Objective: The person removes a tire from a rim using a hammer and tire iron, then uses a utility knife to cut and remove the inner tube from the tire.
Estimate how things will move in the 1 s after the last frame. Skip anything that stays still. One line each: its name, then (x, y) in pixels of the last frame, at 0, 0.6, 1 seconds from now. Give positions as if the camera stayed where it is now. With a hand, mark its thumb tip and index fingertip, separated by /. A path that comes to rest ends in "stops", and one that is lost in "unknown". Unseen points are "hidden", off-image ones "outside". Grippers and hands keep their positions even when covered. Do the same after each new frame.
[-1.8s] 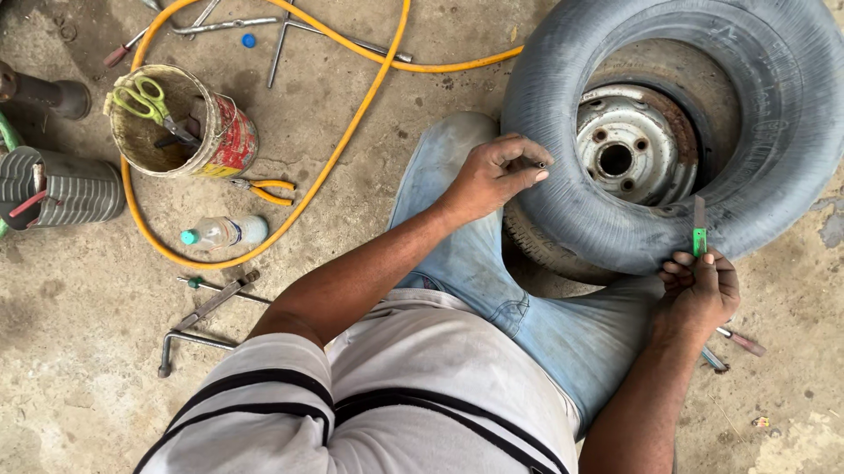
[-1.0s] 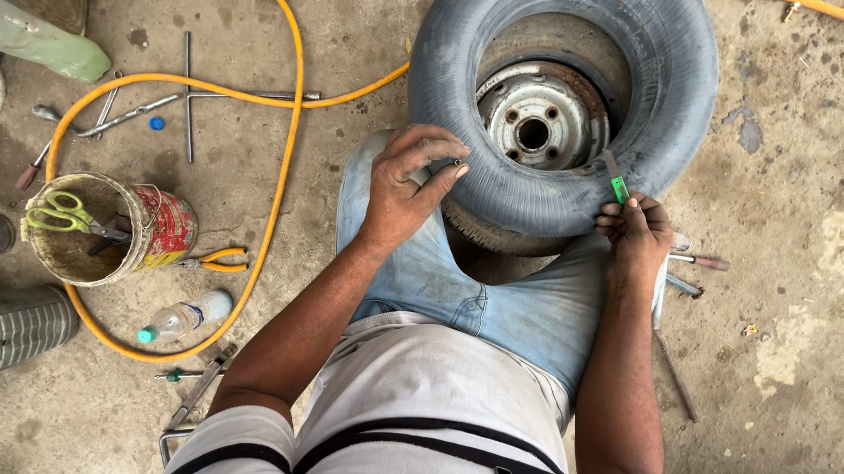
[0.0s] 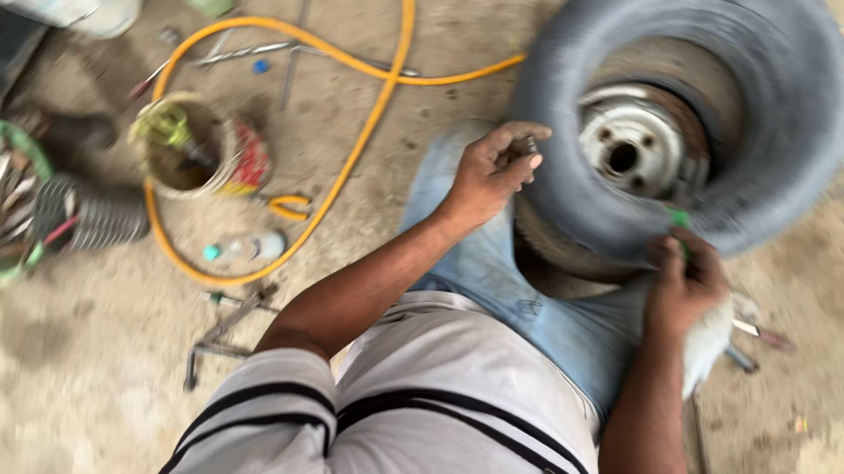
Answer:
green utility knife: (681, 220) (688, 201) (679, 226)
left hand: (537, 159)/(543, 132) (196, 119)/(175, 104) (298, 116)/(275, 92)
right hand: (674, 239)/(674, 233) (692, 227)/(689, 220) (689, 245)/(681, 239)

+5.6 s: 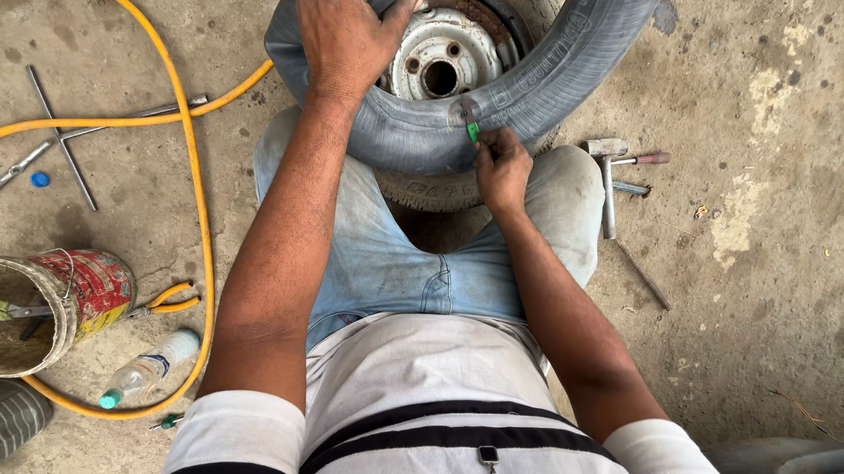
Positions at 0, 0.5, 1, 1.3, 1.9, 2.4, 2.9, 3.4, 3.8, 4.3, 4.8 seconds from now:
green utility knife: (472, 129) (473, 130) (470, 131) (472, 140) (468, 113) (472, 120) (464, 124) (465, 102) (464, 105) (482, 96) (478, 100)
gray rubber inner tube: hidden hidden (532, 93) (534, 96) (535, 83) (531, 81) (532, 80) (532, 72) stops
right hand: (485, 147)/(485, 145) (479, 149)/(482, 148) (476, 143)/(478, 142) (476, 142)/(481, 143) (462, 133)/(473, 133) (473, 135)/(484, 128) (468, 130)/(477, 119) (467, 129)/(478, 120) (464, 130)/(473, 120) (486, 113)/(492, 103) (479, 114)/(486, 106)

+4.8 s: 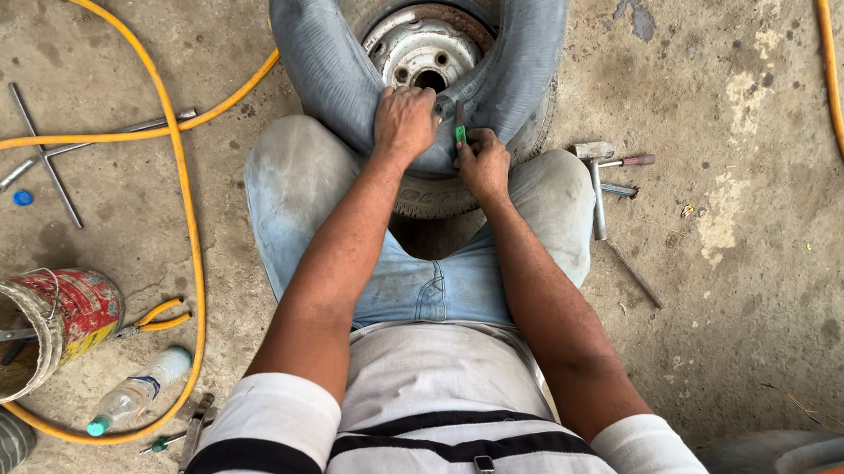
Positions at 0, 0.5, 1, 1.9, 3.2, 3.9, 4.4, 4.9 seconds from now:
green utility knife: (460, 132) (460, 133) (457, 132) (462, 122) (447, 119) (448, 126) (448, 119) (446, 118)
right hand: (462, 144)/(469, 136) (462, 145)/(466, 141) (460, 145)/(465, 140) (464, 133)/(462, 135) (452, 132)/(457, 118) stops

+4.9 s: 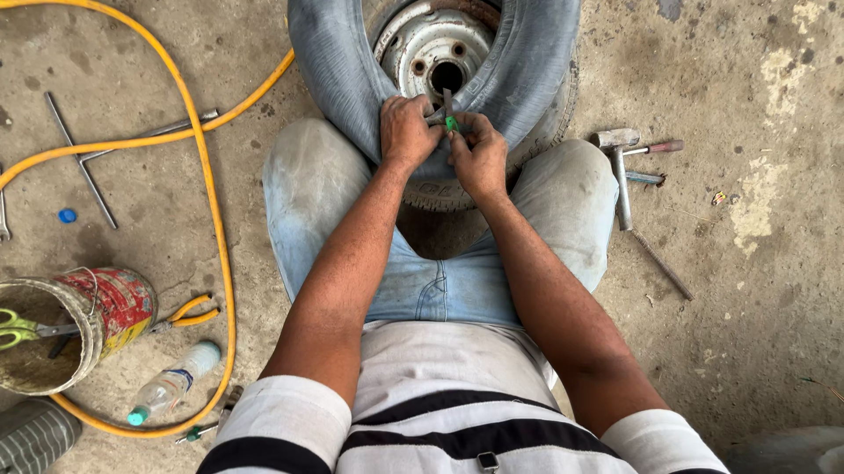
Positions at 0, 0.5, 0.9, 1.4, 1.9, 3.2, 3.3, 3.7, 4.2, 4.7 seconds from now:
green utility knife: (450, 120) (450, 131) (452, 130) (445, 125) (447, 138) (446, 132) (446, 141) (476, 105) (447, 120) (464, 110)
left hand: (445, 130)/(427, 117) (444, 130)/(428, 117) (444, 128)/(426, 116) (443, 133)/(426, 122) (443, 131)/(425, 118) (438, 134)/(422, 120) (441, 132)/(422, 121) (446, 131)/(427, 109) (433, 99)/(435, 99) (445, 122)/(431, 101)
right hand: (454, 137)/(458, 123) (455, 138)/(457, 126) (456, 133)/(457, 123) (453, 135)/(456, 127) (450, 137)/(453, 129) (450, 138)/(453, 129) (450, 143)/(452, 135) (476, 115)/(478, 104) (457, 129)/(455, 122) (471, 122)/(468, 117)

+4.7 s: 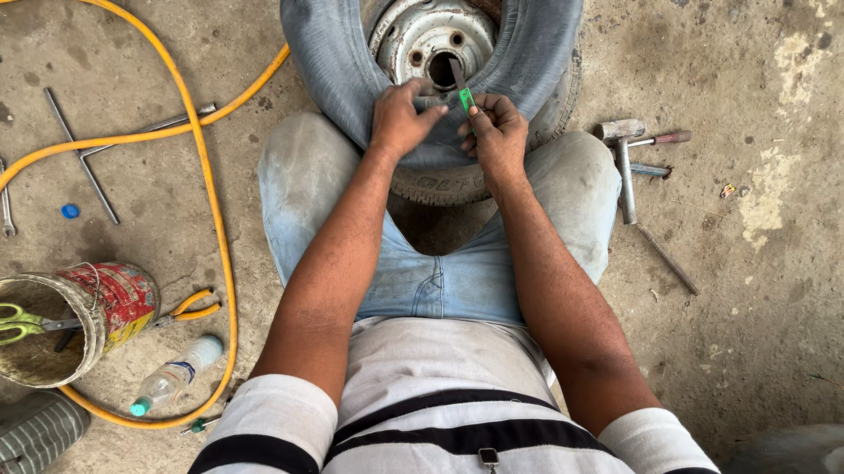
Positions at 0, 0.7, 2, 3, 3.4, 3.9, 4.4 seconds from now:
green utility knife: (466, 96) (459, 110) (458, 95) (455, 121) (458, 114) (451, 118) (450, 114)
left hand: (447, 108)/(432, 86) (452, 121)/(431, 111) (445, 123)/(429, 112) (441, 124)/(427, 113) stops
right hand: (473, 108)/(470, 103) (471, 116)/(467, 114) (467, 106)/(468, 103) (465, 119)/(466, 118) (467, 123)/(467, 123) (463, 124)/(466, 126) (454, 128)/(458, 134)

